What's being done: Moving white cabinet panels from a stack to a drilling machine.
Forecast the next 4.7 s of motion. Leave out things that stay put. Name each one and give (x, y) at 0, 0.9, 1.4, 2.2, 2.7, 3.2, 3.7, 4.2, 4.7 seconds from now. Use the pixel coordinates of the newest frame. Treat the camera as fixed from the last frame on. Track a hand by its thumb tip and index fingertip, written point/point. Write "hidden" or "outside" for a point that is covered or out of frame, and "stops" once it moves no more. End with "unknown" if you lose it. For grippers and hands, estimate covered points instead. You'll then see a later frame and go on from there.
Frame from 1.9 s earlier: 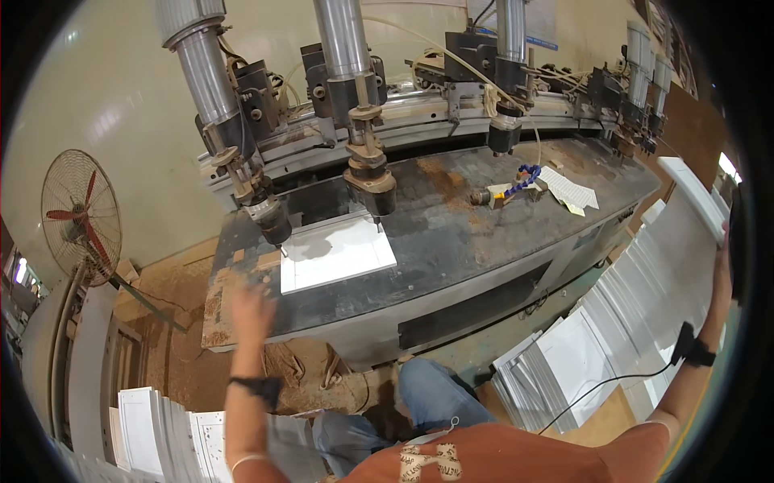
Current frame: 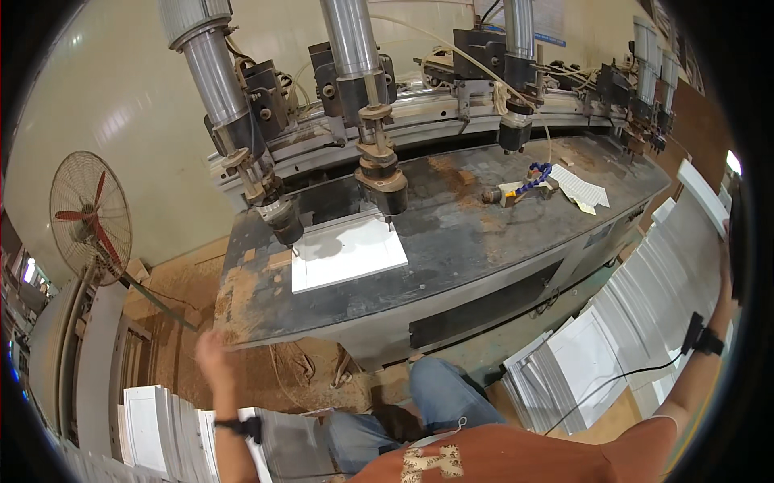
white cabinet panel: (348, 252) (191, 411) (142, 425) (136, 438) (136, 438) hidden hidden hidden hidden
white cabinet panel: hidden (341, 249) (344, 251) (338, 259) (258, 407) (134, 432) (132, 430) (127, 425) (127, 425)
white cabinet panel: hidden hidden hidden (556, 204) (357, 250) (337, 254) (337, 254) (344, 255) (276, 398)
white cabinet panel: hidden hidden hidden hidden hidden hidden (710, 215) (544, 208) (356, 251)
left hand: (228, 350)/(220, 335) (204, 438)/(201, 421) (160, 431)/(146, 427) (362, 288)/(339, 270) (265, 428)/(266, 413) (156, 439)/(144, 433) (170, 400)/(155, 395) (368, 286)/(342, 270) (265, 429)/(267, 416)

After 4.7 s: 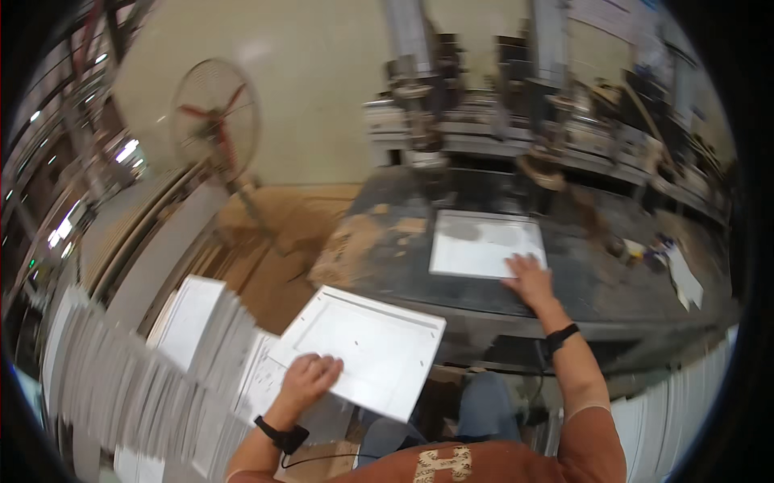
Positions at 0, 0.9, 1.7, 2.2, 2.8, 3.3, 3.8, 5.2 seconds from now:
white cabinet panel: (362, 349) (188, 315) (192, 311) hidden hidden hidden hidden hidden
white cabinet panel: (487, 246) (474, 244) (439, 319) (193, 302) (183, 312) (191, 313) (191, 313) hidden
white cabinet panel: hidden hidden (522, 269) (478, 239) (471, 243) (471, 243) (464, 286) (178, 306)
white cabinet panel: hidden hidden hidden hidden hidden hidden (517, 262) (483, 245)
left hand: (329, 372)/(341, 362) (233, 298)/(221, 285) (416, 343)/(425, 329) (199, 324)/(197, 309) (194, 322)/(184, 311) (224, 298)/(217, 282) (478, 320)/(481, 298) (331, 281)/(331, 263)

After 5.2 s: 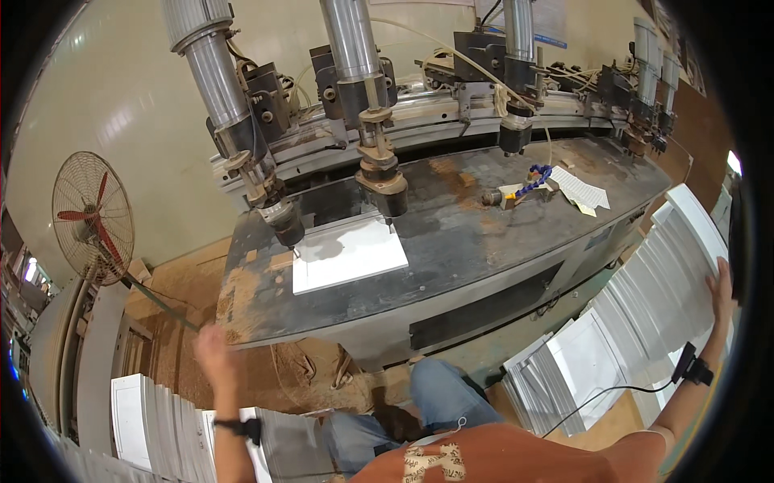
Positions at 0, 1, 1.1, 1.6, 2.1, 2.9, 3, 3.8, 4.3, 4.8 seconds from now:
white cabinet panel: (350, 254) (188, 402) (137, 402) (126, 416) (128, 417) (128, 417) (128, 417) hidden hidden hidden
white cabinet panel: (700, 227) (347, 248) (350, 246) (350, 250) (350, 250) (279, 390) (219, 398) (127, 420) (118, 426) (118, 426)
white cabinet panel: hidden hidden hidden hidden (658, 215) (363, 244) (359, 241) (348, 256) (337, 256) (277, 389)
white cabinet panel: hidden hidden hidden hidden hidden hidden hidden (699, 223) (564, 217) (359, 246)
left hand: (229, 344)/(221, 328) (199, 435)/(193, 421) (153, 424)/(146, 410) (143, 426)/(129, 425) (264, 327)/(246, 302) (274, 421)/(280, 404) (226, 426)/(225, 409) (151, 420)/(134, 415) (365, 284)/(343, 267) (267, 422)/(268, 410)
right hand: (719, 277)/(722, 261) (377, 271)/(374, 254) (384, 269)/(381, 253) (668, 200)/(672, 180) (686, 270)/(684, 245) (388, 273)/(385, 255) (382, 272)/(379, 254) (714, 238)/(720, 225) (620, 259)/(607, 238) (385, 278)/(379, 258)

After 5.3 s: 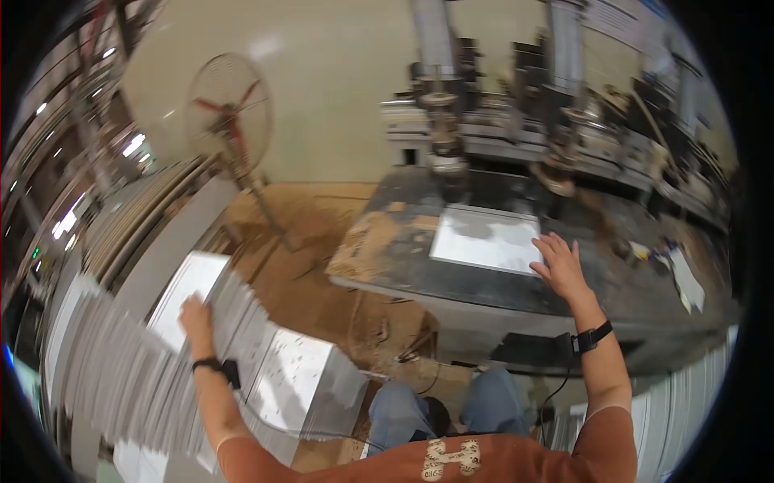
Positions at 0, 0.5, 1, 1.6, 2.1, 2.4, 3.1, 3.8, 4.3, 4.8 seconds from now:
white cabinet panel: (486, 239) (486, 239) (487, 247) (318, 324) (188, 291) (185, 288) (194, 289) hidden hidden hidden
white cabinet panel: hidden hidden (629, 291) (496, 238) (492, 241) (492, 241) (475, 282) (203, 278) (184, 284) (200, 283)
white cabinet panel: hidden hidden hidden hidden hidden hidden (558, 281) (489, 238) stops
left hand: (198, 305)/(192, 297) (252, 293)/(244, 275) (501, 289)/(488, 261) (301, 356)/(309, 341) (205, 307)/(191, 294) (202, 294)/(187, 281) (478, 326)/(485, 303) (206, 294)/(206, 280) (199, 291)/(180, 288) (447, 269)/(444, 245)

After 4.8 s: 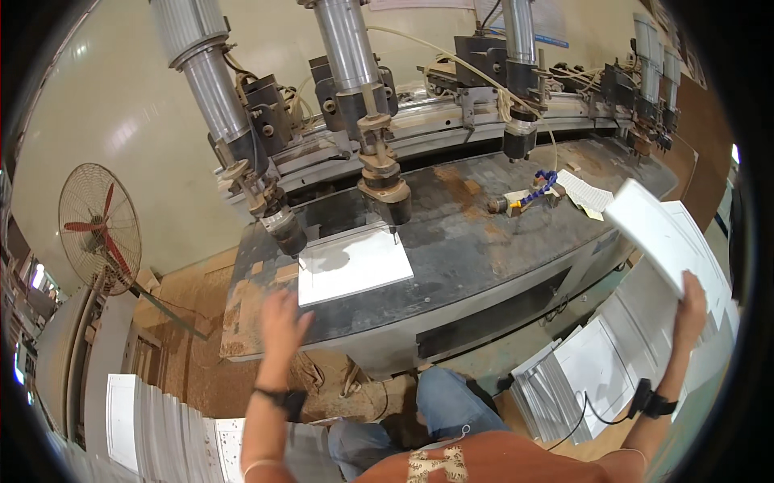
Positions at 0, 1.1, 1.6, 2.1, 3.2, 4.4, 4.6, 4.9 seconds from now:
white cabinet panel: (354, 263) (120, 407) (116, 422) (114, 429) hidden hidden hidden hidden
white cabinet panel: (659, 239) (352, 259) (351, 268) (345, 267) (111, 420) (111, 428) stops
white cabinet panel: hidden hidden (684, 235) (604, 229) (331, 273) (329, 310) (324, 385) (198, 430)
white cabinet panel: hidden hidden hidden hidden hidden (443, 284) (381, 276) (350, 264)
left hand: (309, 316)/(295, 296) (132, 427)/(126, 415) (139, 428)/(123, 421) (369, 299)/(350, 281) (121, 428)/(114, 419) (372, 338)/(359, 319) (319, 413)/(327, 396) (221, 460)/(221, 449)
right hand: (690, 301)/(689, 274) (390, 285)/(383, 262) (696, 278)/(707, 258) (657, 295)/(650, 266) (390, 278)/(385, 255) (494, 290)/(477, 283) (417, 292)/(406, 280) (373, 288)/(373, 268)

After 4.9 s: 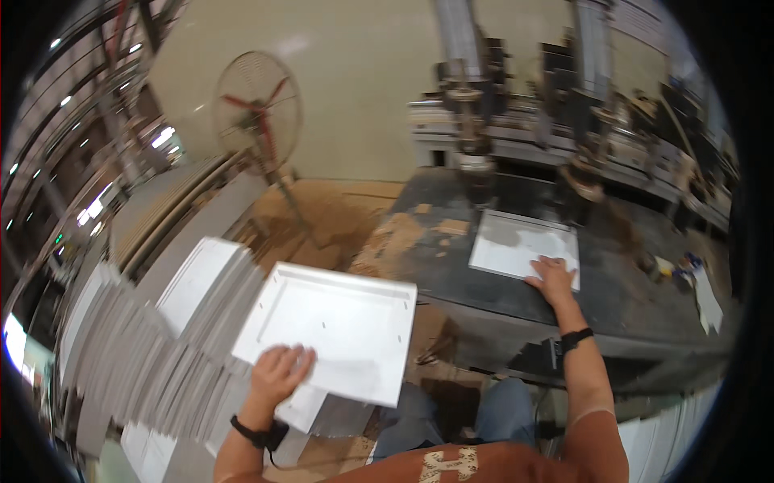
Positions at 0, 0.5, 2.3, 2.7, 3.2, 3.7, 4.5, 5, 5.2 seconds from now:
white cabinet panel: (330, 331) (197, 277) (197, 278) hidden hidden hidden hidden hidden hidden
white cabinet panel: (526, 249) (511, 247) (371, 333) (197, 269) (199, 267) (201, 268) (201, 268) hidden hidden
white cabinet panel: hidden hidden (519, 245) (510, 247) (514, 252) (514, 252) (377, 322) (190, 271) (187, 266)
left hand: (300, 362)/(311, 354) (214, 288)/(201, 278) (341, 360)/(357, 350) (203, 281)/(200, 270) (205, 279)/(187, 274) (434, 277)/(436, 254) (340, 350)/(360, 338) (199, 279)/(190, 271) (192, 279)/(184, 279)
right hand: (527, 281)/(535, 264) (511, 277)/(518, 256) (540, 285)/(541, 267) (557, 281)/(561, 258) unknown

